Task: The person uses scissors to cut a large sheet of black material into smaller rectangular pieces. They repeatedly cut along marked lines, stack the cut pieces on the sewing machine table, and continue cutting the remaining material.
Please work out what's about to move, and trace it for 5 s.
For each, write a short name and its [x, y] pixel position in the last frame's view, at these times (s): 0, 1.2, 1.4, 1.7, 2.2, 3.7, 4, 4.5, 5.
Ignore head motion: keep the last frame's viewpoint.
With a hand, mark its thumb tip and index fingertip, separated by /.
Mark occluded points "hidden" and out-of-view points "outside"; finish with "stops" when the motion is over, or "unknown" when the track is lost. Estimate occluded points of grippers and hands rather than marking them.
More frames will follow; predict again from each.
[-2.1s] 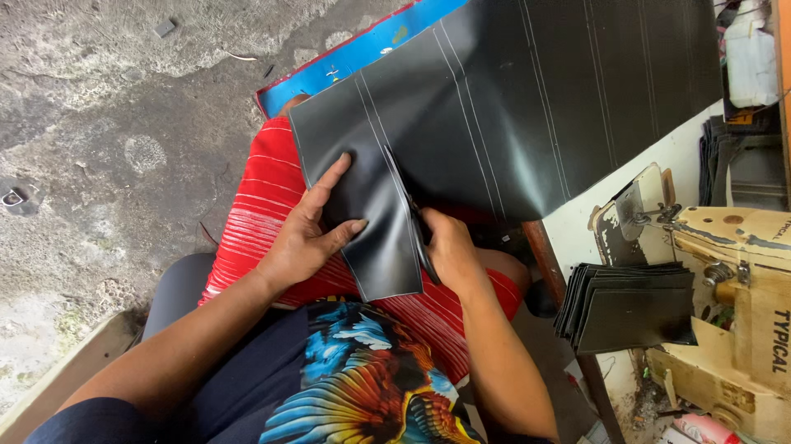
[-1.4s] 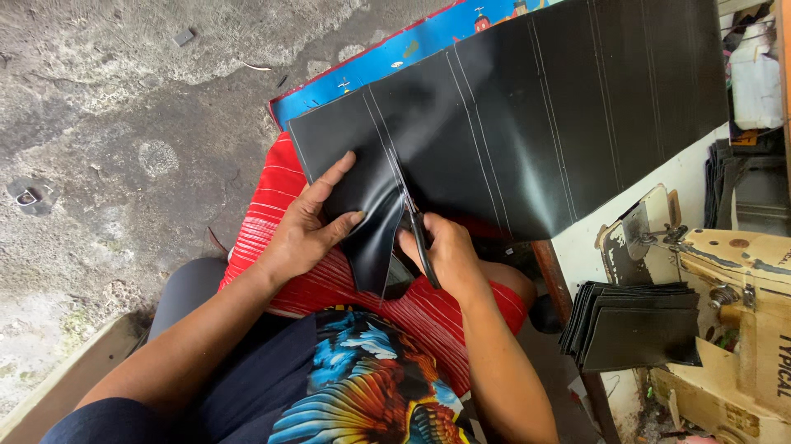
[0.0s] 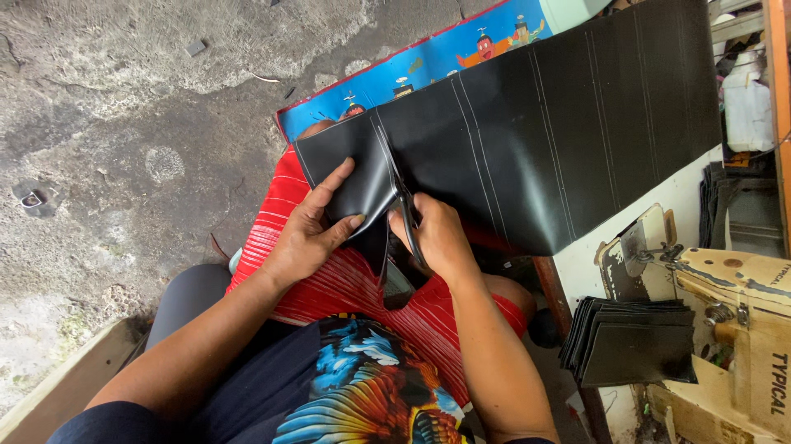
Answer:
black-handled metal scissors: [404, 200] [451, 185] [510, 206] [605, 274] [563, 315] [479, 326] [475, 321] [473, 321] [480, 316]
large black sheet with marked lines: [525, 138] [636, 188] stops
black rectangular piece: hidden [370, 199] [426, 246] [475, 274] [587, 223] [539, 235] [535, 230] [531, 224] [533, 223]
left hand: [363, 221]/[352, 164] [367, 251]/[373, 194] [391, 283]/[429, 254] [439, 292]/[464, 298] [552, 330]/[571, 260] [503, 299]/[517, 271] [499, 301]/[513, 271] [492, 297]/[506, 270] [493, 301]/[507, 273]
right hand: [386, 214]/[406, 229] [423, 197]/[426, 202] [457, 226]/[467, 219] [550, 269]/[553, 267] [531, 282]/[537, 291] [461, 325]/[456, 326] [458, 322]/[452, 329] [457, 319]/[449, 336] [464, 314]/[454, 331]

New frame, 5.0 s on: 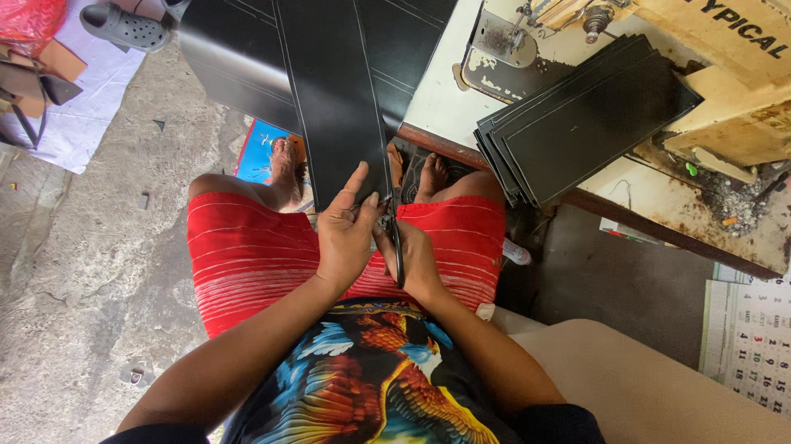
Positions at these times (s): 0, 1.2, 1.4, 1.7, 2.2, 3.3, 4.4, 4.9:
black-handled metal scissors: [392, 218] [772, 201] [693, 231] [631, 236] [595, 231] [575, 241] [390, 249] [374, 234]
large black sheet with marked lines: [274, 55] [274, 55] [274, 55] [274, 55] [274, 55] [274, 55] [289, 87] [290, 95]
black rectangular piece: [335, 109] [613, 119] [607, 127] [601, 129] [605, 126] [604, 121] [589, 124] [589, 124]
left hand: [375, 199]/[363, 166] [539, 182]/[542, 143] [549, 134]/[541, 103] [545, 137]/[542, 104] [551, 144]/[553, 102] [569, 122]/[567, 82] [279, 234]/[254, 204] [297, 249]/[277, 217]
right hand: [373, 229]/[381, 248] [718, 169]/[740, 180] [635, 199]/[640, 208] [585, 214]/[594, 216] [548, 215]/[562, 217] [529, 228]/[537, 230] [386, 282]/[405, 262] [365, 261]/[374, 252]

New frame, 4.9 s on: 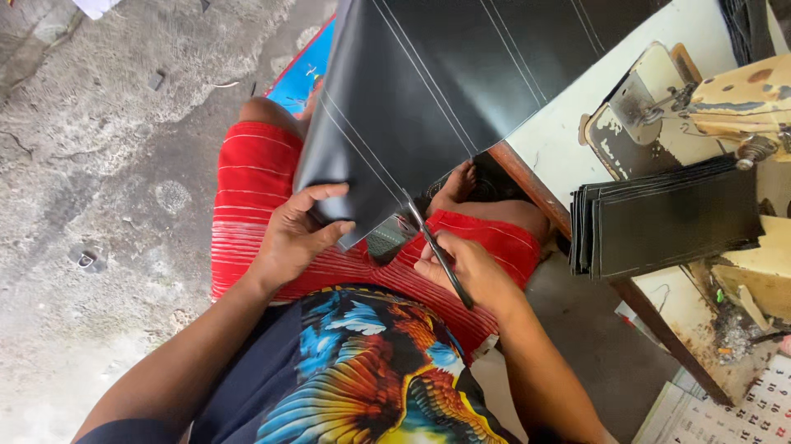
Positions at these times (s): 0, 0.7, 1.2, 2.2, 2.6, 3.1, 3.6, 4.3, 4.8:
black-handled metal scissors: [431, 242] [425, 237] [424, 236] [416, 222] [405, 210] [394, 199] [393, 197] [388, 190] [382, 180]
large black sheet with marked lines: [439, 80] [443, 86] [440, 79] [443, 55] [443, 44] [428, 37] [428, 30] [420, 24] [406, 17]
left hand: [350, 226]/[341, 184] [345, 232]/[343, 199] [344, 231]/[344, 204] [349, 228]/[351, 201] [349, 230]/[352, 201] [341, 227]/[340, 178] [331, 210]/[338, 181] [317, 195]/[315, 162] [320, 202]/[294, 147]
right hand: [415, 266]/[422, 258] [409, 262]/[427, 257] [406, 265]/[435, 270] [395, 244]/[425, 252] [388, 234]/[415, 241] [377, 224]/[400, 227] [382, 222]/[402, 228] [389, 221]/[403, 219] [385, 211]/[395, 207]

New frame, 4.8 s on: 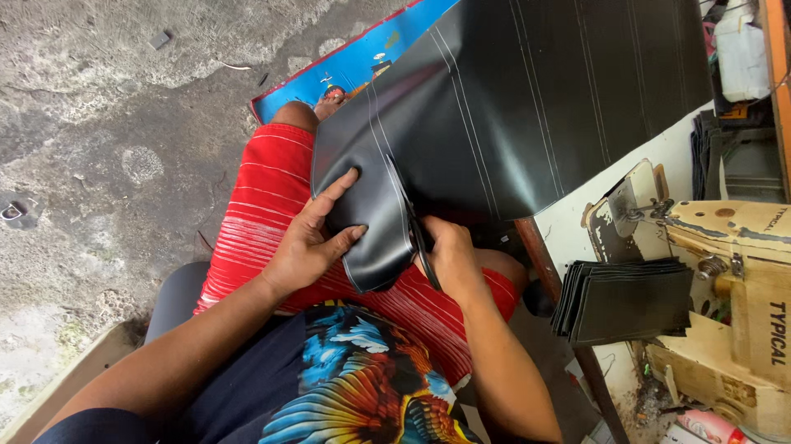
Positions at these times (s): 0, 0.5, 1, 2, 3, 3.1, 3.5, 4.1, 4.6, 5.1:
black-handled metal scissors: [412, 218] [406, 210] [399, 209] [381, 182] [375, 170] [373, 170] [369, 161] [366, 151] [540, 225] outside
large black sheet with marked lines: [513, 109] [509, 111] [503, 112] [503, 101] [496, 99] [495, 98] [495, 100] [537, 101] stops
black rectangular piece: hidden hidden hidden hidden hidden hidden hidden [312, 155] [429, 252] [671, 326]
left hand: [364, 231]/[355, 175] [355, 219]/[337, 159] [345, 208]/[332, 156] [337, 205]/[319, 148] [337, 206]/[308, 140] [337, 206]/[308, 141] [337, 206]/[308, 141] [338, 208]/[311, 144] [407, 302]/[449, 270] [619, 325]/[635, 312]
right hand: [408, 248]/[418, 246] [392, 238]/[404, 229] [386, 231]/[403, 238] [373, 212]/[392, 221] [367, 197]/[385, 208] [366, 198]/[382, 209] [362, 178]/[378, 185] [366, 177]/[375, 185] [488, 231]/[493, 223] [782, 379]/outside

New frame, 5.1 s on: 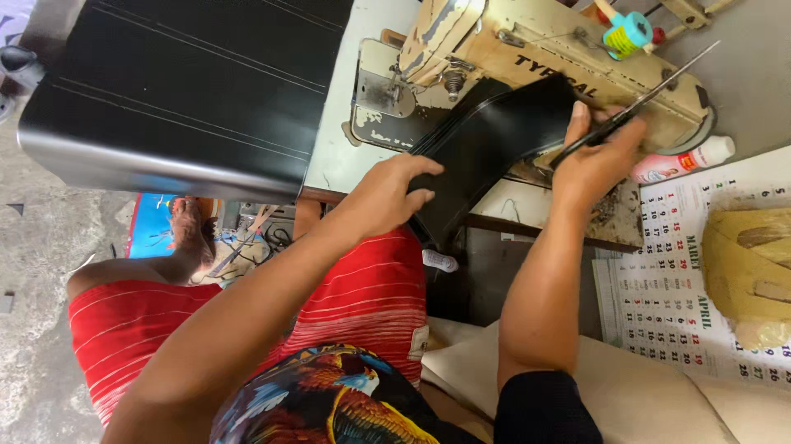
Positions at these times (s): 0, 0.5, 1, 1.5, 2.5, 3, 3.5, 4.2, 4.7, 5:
black-handled metal scissors: [624, 116] [466, 264] [324, 294] [297, 300] [282, 292] [281, 290] [272, 292] [258, 289] [253, 289] [235, 284]
large black sheet with marked lines: [192, 86] [192, 86] [186, 159] [170, 183] [170, 188] [166, 189] [167, 187] [162, 181] [157, 170] [150, 168]
black rectangular piece: [488, 146] [467, 158] stops
left hand: [430, 194]/[439, 169] [310, 272]/[275, 289] [219, 270]/[199, 248] [195, 322]/[161, 297] [203, 325]/[175, 299] stops
right hand: [582, 107]/[606, 112] [435, 268]/[433, 260] [317, 325]/[325, 307] [296, 332]/[307, 314] [273, 323]/[292, 306] [277, 321]/[298, 305] [267, 328]/[300, 314] [254, 324]/[285, 313] [248, 324]/[281, 314] [225, 315]/[254, 303]

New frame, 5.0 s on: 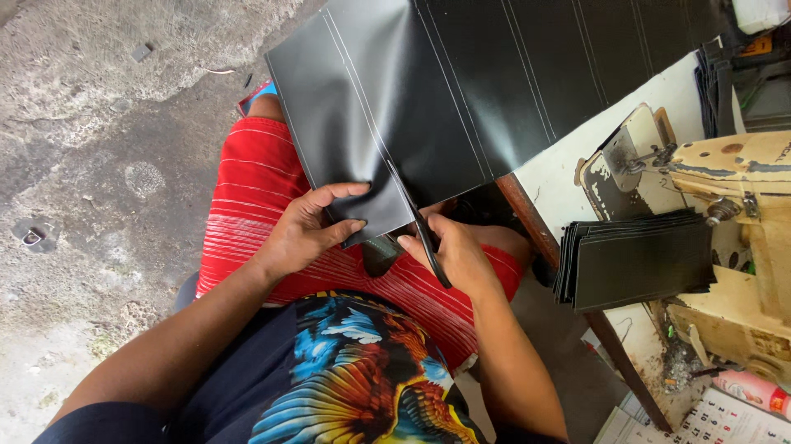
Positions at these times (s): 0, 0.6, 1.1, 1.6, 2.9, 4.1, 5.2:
black-handled metal scissors: [417, 220] [411, 213] [408, 211] [397, 200] [377, 177] [360, 160] [343, 138]
large black sheet with marked lines: [470, 89] [463, 78] [460, 71] [454, 60] [459, 64] [441, 59] [442, 50]
left hand: [364, 229]/[367, 190] [359, 228]/[359, 181] [341, 202]/[353, 181] [346, 210]/[333, 152] [330, 192]/[314, 141] [311, 171]/[288, 124] [310, 176]/[286, 126]
right hand: [393, 238]/[415, 245] [392, 231]/[414, 238] [395, 231]/[418, 246] [383, 221]/[401, 229] [352, 196]/[381, 207] [329, 179]/[360, 199] [316, 143]/[361, 169]

